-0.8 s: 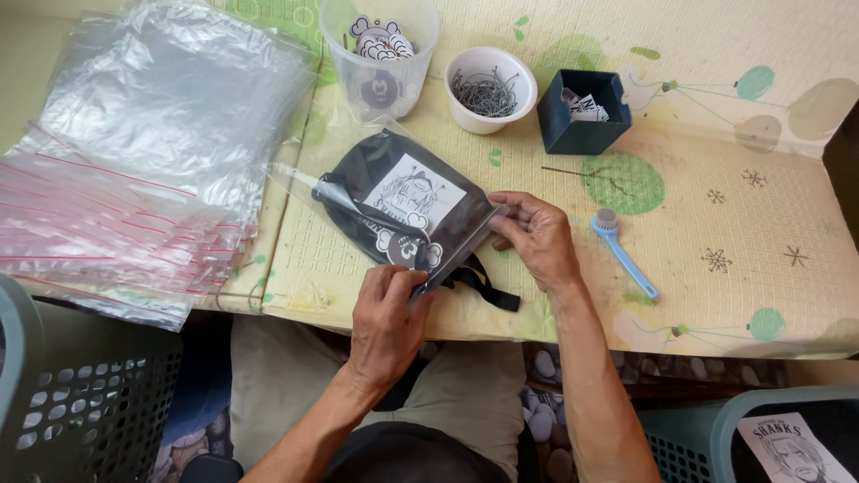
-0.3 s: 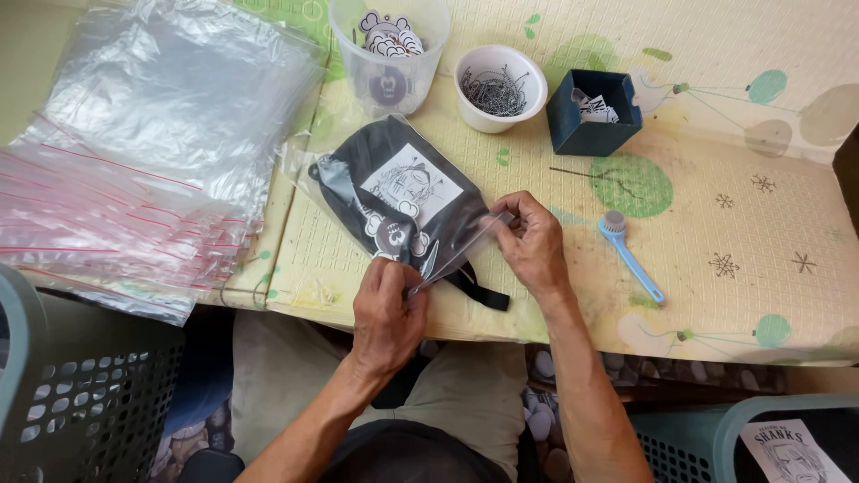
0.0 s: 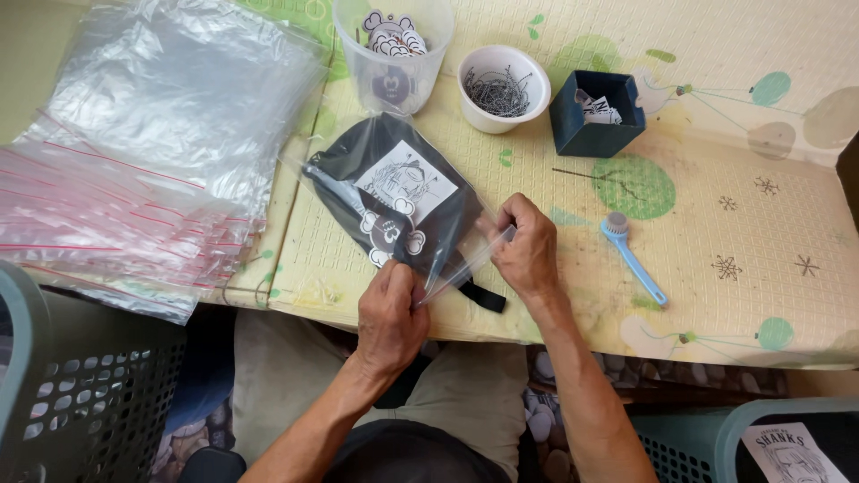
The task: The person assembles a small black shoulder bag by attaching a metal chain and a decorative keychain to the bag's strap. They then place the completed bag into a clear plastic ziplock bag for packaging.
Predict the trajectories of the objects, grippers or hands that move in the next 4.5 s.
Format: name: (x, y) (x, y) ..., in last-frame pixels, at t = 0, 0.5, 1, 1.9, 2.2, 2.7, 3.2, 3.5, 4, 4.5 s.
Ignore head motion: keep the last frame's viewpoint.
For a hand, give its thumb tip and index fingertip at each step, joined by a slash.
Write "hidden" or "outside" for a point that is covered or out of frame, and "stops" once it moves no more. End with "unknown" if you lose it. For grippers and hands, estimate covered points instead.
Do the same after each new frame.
small black shoulder bag with white printed patch: (395, 195) (410, 200) (411, 204) (419, 237) (408, 229) (402, 221) stops
clear plastic ziplock bag: (396, 197) (414, 208) (415, 215) (425, 241) (414, 231) (408, 225) stops
left hand: (412, 285)/(411, 300) (423, 298)/(424, 309) (378, 203)/(350, 169) (344, 231)/(336, 226) (331, 234)/(317, 224) (445, 274)/(441, 253) (506, 288)/(488, 299) (478, 284)/(474, 270) (469, 293)/(461, 273) (480, 295)/(474, 272)
right hand: (478, 219)/(503, 228) (496, 225)/(521, 252) (506, 242)/(487, 224) (397, 144)/(386, 133) (372, 138)/(366, 114) (530, 279)/(525, 271) (509, 283)/(520, 269) (527, 259)/(519, 251) (510, 245)/(496, 252) (521, 223)/(499, 225)

